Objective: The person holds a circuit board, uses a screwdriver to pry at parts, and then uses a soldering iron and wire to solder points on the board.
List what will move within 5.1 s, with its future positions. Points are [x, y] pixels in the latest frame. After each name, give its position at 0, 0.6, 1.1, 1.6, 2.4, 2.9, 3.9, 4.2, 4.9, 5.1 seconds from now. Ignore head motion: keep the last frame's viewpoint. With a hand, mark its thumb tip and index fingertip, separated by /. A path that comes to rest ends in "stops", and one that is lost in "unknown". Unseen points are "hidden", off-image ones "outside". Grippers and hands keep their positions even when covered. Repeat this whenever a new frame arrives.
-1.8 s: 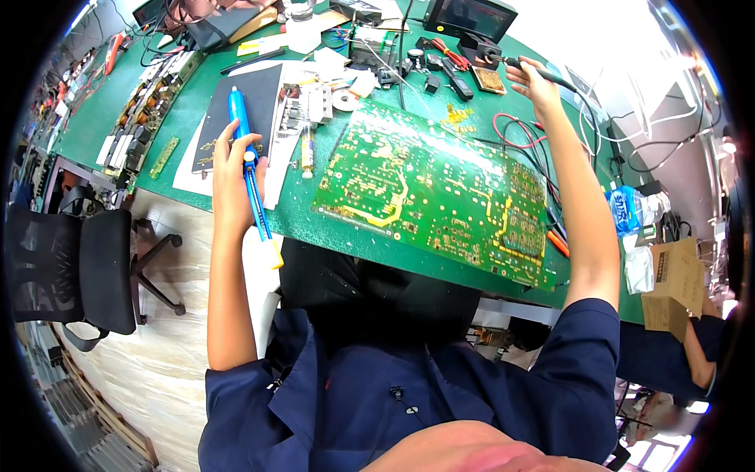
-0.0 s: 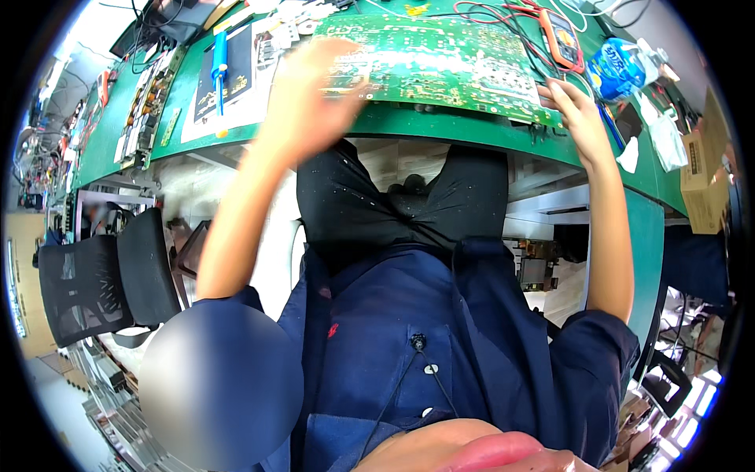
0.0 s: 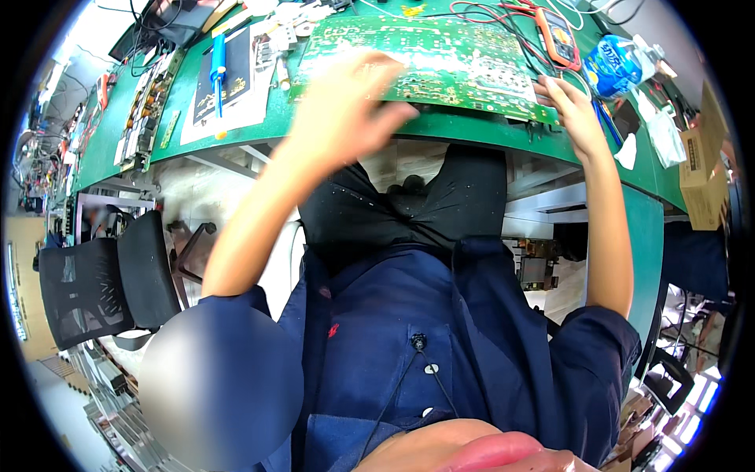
large green circuit board: [427, 68] [420, 62] [447, 15] [436, 39] [453, 48] stops
left hand: [371, 76]/[376, 43] [461, 93]/[470, 89] outside [459, 4]/outside [488, 1]/outside [490, 1]/outside outside stops
right hand: [547, 78]/[539, 79] [545, 64]/[519, 69] [552, 65]/[536, 66] [536, 77]/[528, 70] [489, 98]/[500, 99] stops

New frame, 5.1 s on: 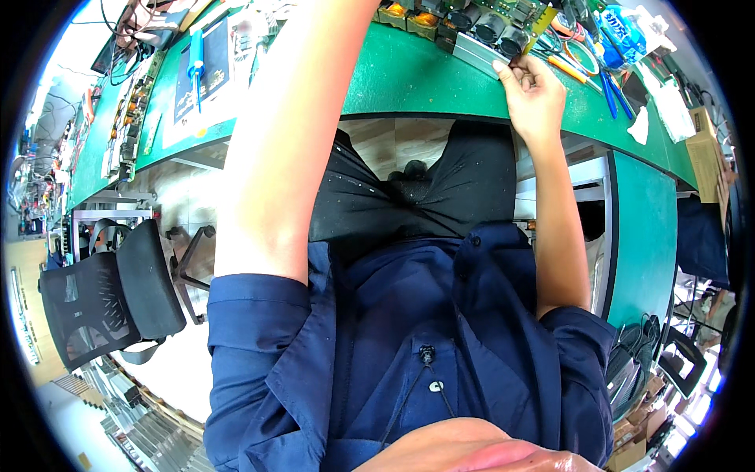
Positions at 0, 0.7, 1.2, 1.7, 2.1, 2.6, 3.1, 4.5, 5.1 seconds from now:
large green circuit board: [458, 14] [459, 12] [450, 14] [453, 6] [458, 11] [469, 6] outside [449, 5] outside
orange-handled double-ended screwdriver: [569, 70] [566, 70] [582, 75] [556, 104] [574, 117] [568, 106] [528, 81] [541, 93] [581, 114]
right hand: [496, 64]/[508, 66] [570, 75]/[570, 67] [590, 82]/[593, 83] [558, 112]/[562, 103] [579, 131]/[579, 121] [570, 132]/[561, 115] [515, 121]/[527, 74] [598, 171]/[542, 97] [624, 160]/[586, 117]

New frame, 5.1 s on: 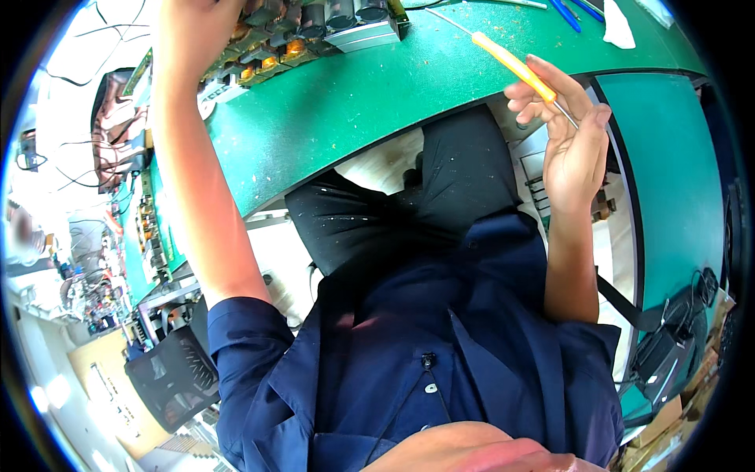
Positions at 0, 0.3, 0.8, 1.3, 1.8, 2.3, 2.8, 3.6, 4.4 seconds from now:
large green circuit board: [283, 26] [298, 19] [280, 22] [262, 36] [278, 39] [306, 43] [301, 133] [313, 163] [315, 166]
orange-handled double-ended screwdriver: [514, 66] [514, 57] [495, 36] [469, 43] [502, 47] [558, 80] [522, 126] [470, 130] [478, 131]
left hand: outside [233, 6]/outside [198, 43]/[197, 20] [182, 45]/[160, 21] [189, 50]/[176, 28] [240, 59]/[232, 49] [280, 190]/[266, 191] [311, 209]/[298, 211] [312, 213]/[306, 209]
right hand: [604, 106]/[527, 63] [564, 88]/[527, 60] [533, 50]/[515, 22] [498, 67]/[486, 37] [540, 52]/[513, 31] [593, 45]/[546, 35] [511, 127]/[495, 93] [458, 129]/[437, 106] [465, 127]/[446, 107]

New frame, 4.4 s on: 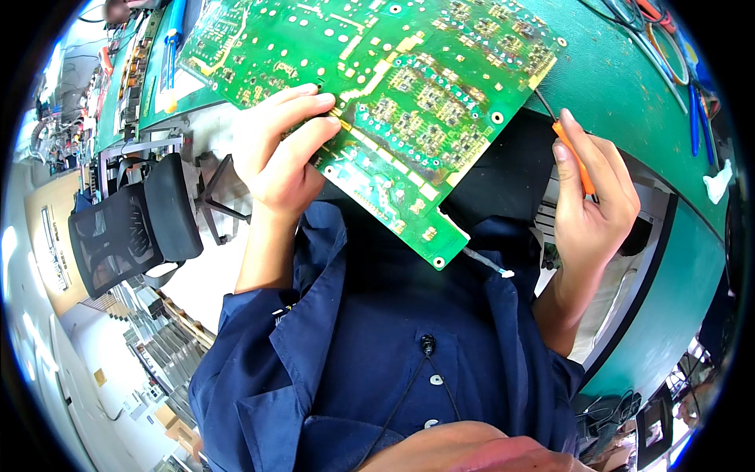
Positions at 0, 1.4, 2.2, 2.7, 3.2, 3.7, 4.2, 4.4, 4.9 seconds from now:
large green circuit board: [372, 71] [366, 81] [356, 69] [331, 44] [324, 30] hidden hidden hidden hidden
orange-handled double-ended screwdriver: [574, 157] [587, 147] [601, 166] [603, 106] [582, 74] hidden hidden hidden hidden
left hand: [335, 124]/[333, 117] [332, 121]/[336, 114] [384, 169]/[402, 155] [408, 165]/[422, 153] [399, 164]/[409, 148] unknown
right hand: [561, 140]/[562, 111] [573, 126]/[565, 101] [587, 144]/[591, 122] [561, 91]/[588, 57] [551, 60]/[564, 26] unknown

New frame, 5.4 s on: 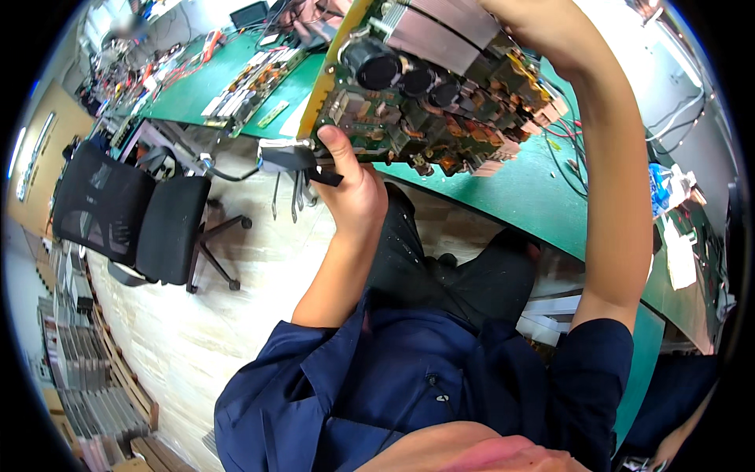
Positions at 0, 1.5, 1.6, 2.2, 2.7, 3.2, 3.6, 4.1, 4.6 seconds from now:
large green circuit board: [431, 94] [448, 100] [441, 97] [448, 105] [455, 109] [450, 118] [461, 127] [454, 123] [454, 114]
orange-handled double-ended screwdriver: hidden [579, 150] [564, 159] [578, 178] [615, 175] [592, 190] [566, 189] [585, 170] [577, 220]
left hand: [319, 131]/[324, 99] [346, 138]/[337, 107] [345, 139]/[335, 109] [350, 144]/[344, 117] [357, 143]/[348, 116] [329, 159]/[339, 124] [343, 163]/[355, 132] [342, 171]/[358, 133] [336, 157]/[346, 121]
right hand: outside/[455, 10] [592, 150]/[577, 131] [581, 150]/[563, 123] [564, 162]/[569, 133] [598, 163]/[588, 128] [581, 181]/[574, 146] [564, 198]/[567, 157] [599, 184]/[581, 140] [566, 201]/[567, 168]

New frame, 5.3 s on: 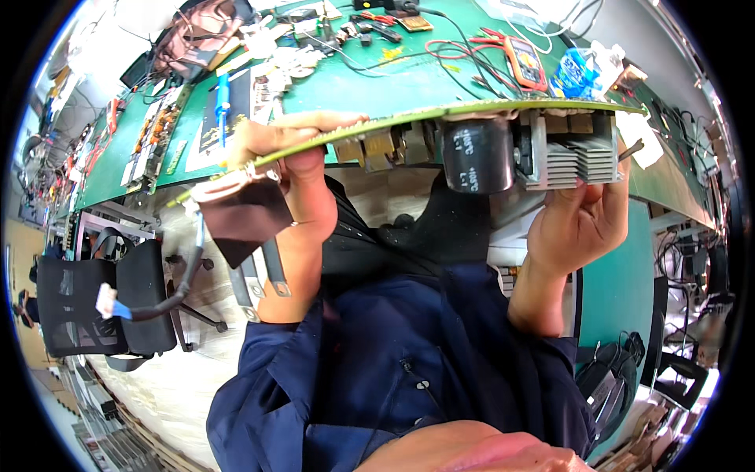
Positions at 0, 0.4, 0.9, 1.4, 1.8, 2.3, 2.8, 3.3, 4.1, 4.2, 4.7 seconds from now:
large green circuit board: [419, 127] [487, 138] [491, 179] [469, 195] [457, 185] [462, 176] [457, 175] [503, 192] [520, 203] [523, 202] [510, 220]
orange-handled double-ended screwdriver: hidden hidden hidden hidden [580, 255] [579, 249] [597, 249] [587, 308] [601, 299] [605, 294] [580, 317]
left hand: [303, 151]/[296, 144] [396, 135]/[367, 122] [366, 190]/[358, 141] [327, 212]/[325, 160] [333, 201]/[325, 153] [344, 193]/[327, 152] [336, 201]/[322, 151] [416, 198]/[387, 153] [401, 199]/[385, 157] [401, 206]/[385, 159] [414, 218]/[396, 189]
right hand: [562, 162]/[588, 123] [580, 186]/[604, 160] [564, 220]/[597, 192] [521, 256]/[593, 200] [497, 243]/[601, 193] [531, 225]/[600, 186] [521, 214]/[587, 187] [536, 271]/[615, 249] [557, 275]/[597, 247] [560, 275]/[597, 247] [549, 291]/[582, 265]

